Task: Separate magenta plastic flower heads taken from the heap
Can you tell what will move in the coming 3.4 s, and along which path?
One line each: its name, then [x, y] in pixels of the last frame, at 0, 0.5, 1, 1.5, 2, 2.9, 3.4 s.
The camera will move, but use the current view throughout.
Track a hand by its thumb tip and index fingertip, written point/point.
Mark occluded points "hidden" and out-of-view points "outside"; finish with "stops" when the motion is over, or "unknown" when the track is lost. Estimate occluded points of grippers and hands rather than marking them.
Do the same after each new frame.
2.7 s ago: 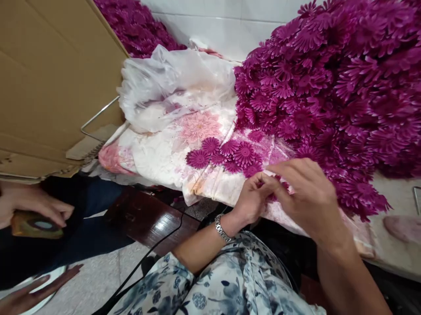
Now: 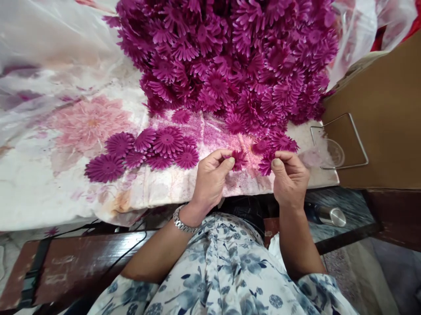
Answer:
magenta plastic flower head stack: [237, 160] [257, 166] [243, 176] [239, 182] [229, 185] [229, 175] [226, 181]
left hand: [241, 157]/[237, 154] [262, 173]/[259, 168] [247, 179]/[243, 178] [241, 175]/[238, 178] [232, 166]/[226, 183] [235, 171]/[230, 175] [228, 169]/[224, 188]
right hand: [273, 160]/[273, 156] [265, 169]/[265, 166] [249, 177]/[249, 177] [246, 172]/[250, 186] [270, 147]/[269, 154] [238, 170]/[238, 168] [231, 177]/[233, 175]

